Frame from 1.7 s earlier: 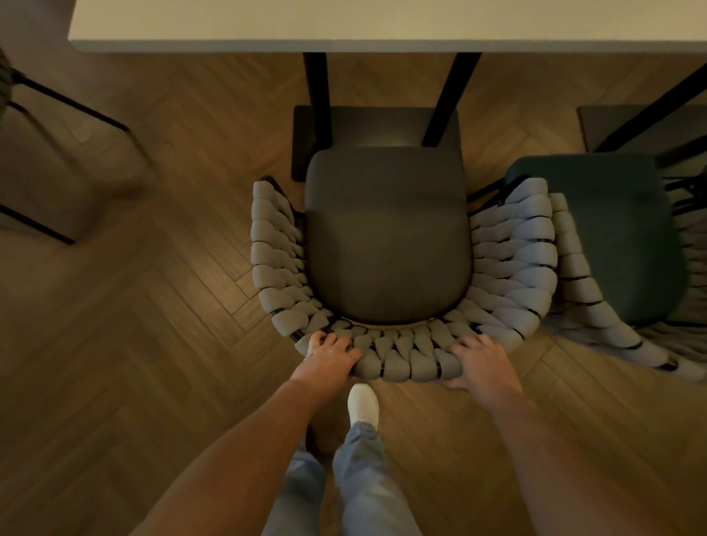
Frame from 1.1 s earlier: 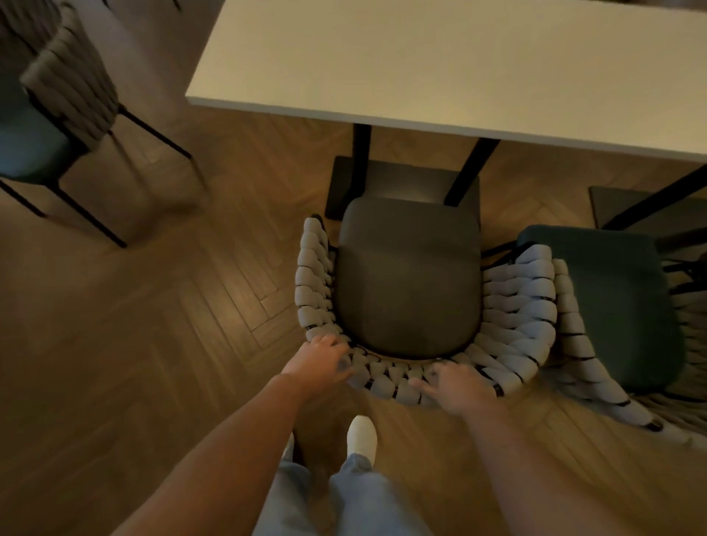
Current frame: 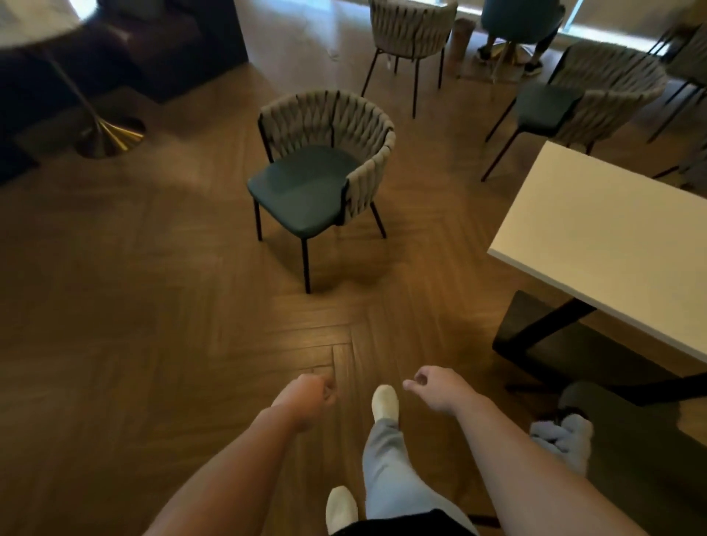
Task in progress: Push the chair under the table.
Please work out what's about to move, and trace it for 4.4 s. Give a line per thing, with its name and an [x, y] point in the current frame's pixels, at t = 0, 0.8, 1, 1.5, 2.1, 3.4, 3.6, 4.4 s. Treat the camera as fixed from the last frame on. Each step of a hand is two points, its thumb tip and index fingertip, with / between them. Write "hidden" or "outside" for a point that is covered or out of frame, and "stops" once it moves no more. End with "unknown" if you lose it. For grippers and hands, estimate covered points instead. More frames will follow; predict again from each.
left hand: [334, 393]/[335, 387] [370, 189]/[366, 195] [377, 167]/[373, 173] [393, 124]/[389, 132] [420, 106]/[418, 114] [392, 100]/[396, 111] [387, 101]/[390, 113] [378, 130]/[384, 144]
right hand: [405, 382]/[414, 378] [417, 182]/[425, 189] [417, 157]/[424, 165] [428, 121]/[434, 130] [447, 87]/[445, 93] [360, 66]/[359, 75] [351, 74]/[353, 82] [338, 100]/[338, 105]

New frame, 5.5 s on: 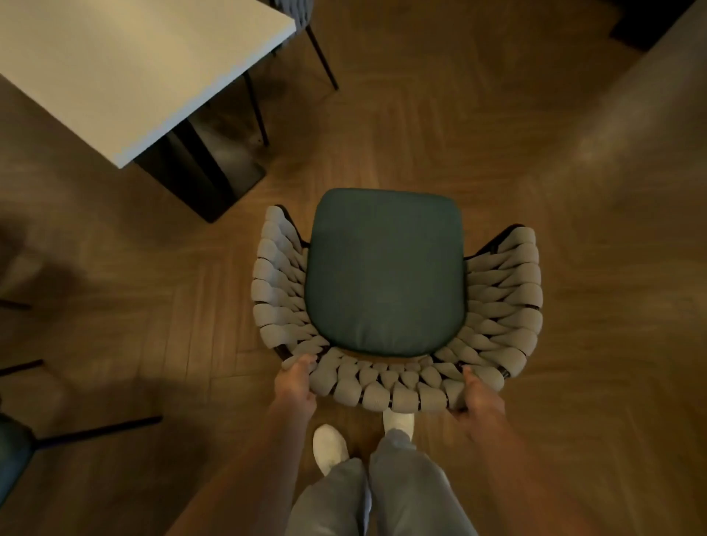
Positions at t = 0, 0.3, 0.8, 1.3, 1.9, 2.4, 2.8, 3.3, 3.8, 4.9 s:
woven-back chair with green seat: [390, 296] [373, 295] [390, 292] [387, 276] [384, 274] [379, 273] [358, 252] [332, 223] [319, 202] [129, 232]
left hand: [317, 357]/[307, 361] [318, 376]/[309, 379] [384, 384]/[377, 388] [416, 361]/[412, 364] [453, 361]/[398, 349] [446, 355]/[426, 335] [418, 320]/[402, 304] [373, 279]/[361, 268] [367, 247]/[350, 241] [89, 400]/[94, 409]
right hand: [462, 365]/[467, 382] [460, 345]/[468, 356] [493, 303]/[505, 314] [491, 264]/[500, 272] [491, 296]/[490, 272] [504, 316]/[495, 296] [472, 268]/[454, 256] [426, 233]/[410, 222] [404, 197]/[391, 195] [102, 299]/[132, 278]

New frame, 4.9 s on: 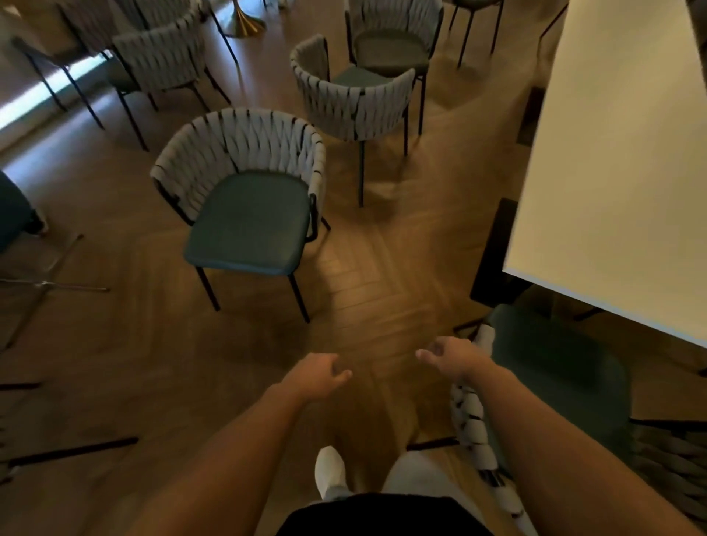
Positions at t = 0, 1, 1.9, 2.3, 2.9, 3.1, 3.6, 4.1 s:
left hand: [350, 373]/[341, 364] [337, 191]/[332, 197] [310, 117]/[308, 127] [320, 110]/[318, 120] [330, 132]/[329, 140] [322, 134]/[321, 145] [301, 130]/[303, 141] [298, 113]/[303, 121]
right hand: [416, 349]/[431, 346] [394, 171]/[405, 179] [336, 83]/[344, 92] [336, 76]/[341, 85] [301, 78]/[301, 88] [287, 77]/[286, 86] [257, 90]/[255, 98] [251, 94]/[248, 103]

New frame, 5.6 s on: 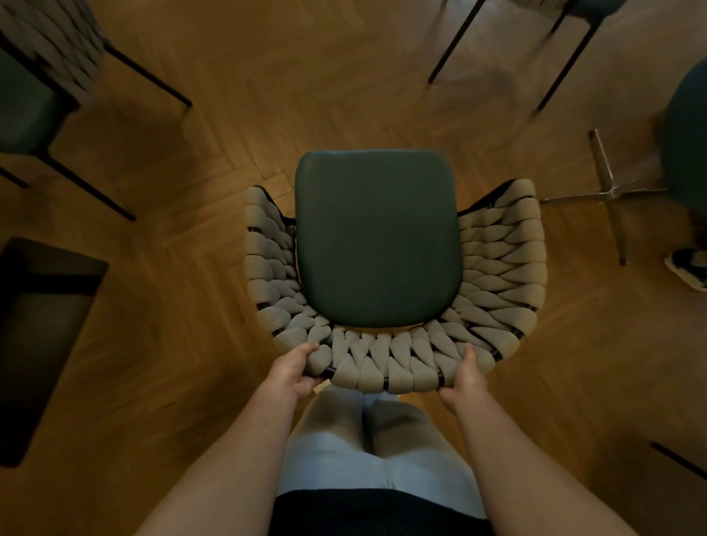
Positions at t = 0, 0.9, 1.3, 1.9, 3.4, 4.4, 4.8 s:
woven-back chair with green seat: [387, 267] [324, 232] [307, 234] [253, 282] [224, 309] [160, 301] [138, 291]
left hand: [324, 348]/[323, 350] [301, 330]/[293, 337] [293, 335]/[287, 342] [263, 401]/[259, 412] [287, 418]/[260, 398] [184, 407]/[169, 391] [149, 396]/[135, 382]
right hand: [460, 340]/[451, 360] [417, 250]/[424, 272] [396, 239]/[406, 260] [335, 261]/[353, 276] [323, 315]/[294, 304] [224, 307]/[208, 298] [191, 296]/[175, 288]

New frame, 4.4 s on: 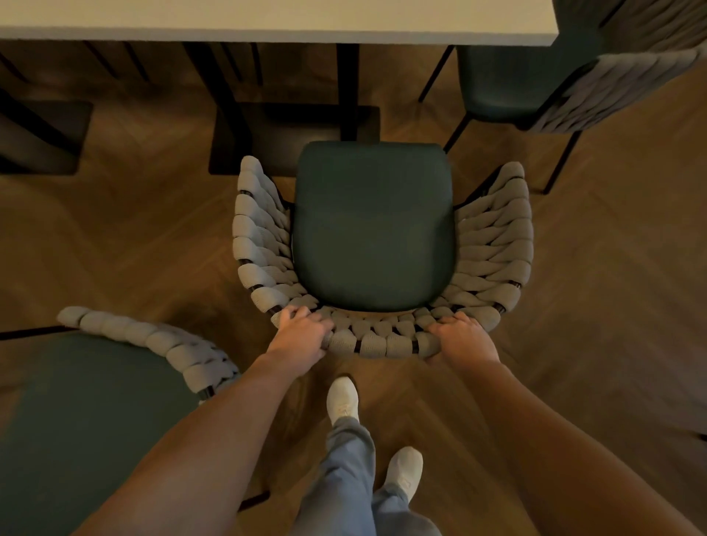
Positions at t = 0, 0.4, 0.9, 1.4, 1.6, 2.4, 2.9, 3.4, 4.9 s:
woven-back chair with green seat: [378, 249] [378, 223] [377, 214] [368, 212] stops
woven-back chair with green seat: [99, 414] [99, 414] [99, 414] [99, 414] [99, 414] [99, 414] [163, 439] [167, 436] [229, 464]
left hand: [326, 343]/[334, 322] [328, 306]/[334, 287] [336, 299]/[338, 273] [307, 325]/[301, 308] [282, 370]/[279, 361] outside outside outside outside
right hand: [426, 348]/[426, 325] [425, 311]/[424, 291] [416, 306]/[423, 277] [353, 301]/[374, 293] [319, 321]/[335, 306] [202, 483]/[229, 441] [187, 424]/[237, 390] [201, 416]/[243, 399] [294, 523]/[325, 504]

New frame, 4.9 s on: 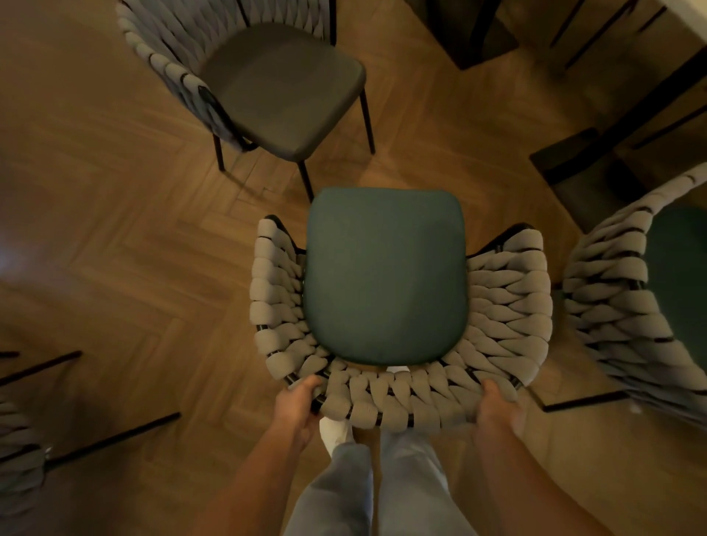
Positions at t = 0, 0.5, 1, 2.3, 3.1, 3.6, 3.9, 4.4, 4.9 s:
woven-back chair with green seat: [393, 303] [389, 285] [395, 256] [443, 171] [459, 139] [458, 147] [477, 138] [522, 125] [539, 111]
left hand: [322, 382]/[323, 377] [310, 345]/[309, 341] [309, 292]/[310, 290] [364, 146]/[356, 149] [386, 121]/[381, 91] [374, 151]/[389, 146] [395, 133]/[411, 131] [445, 112]/[456, 111] [467, 97]/[484, 88]

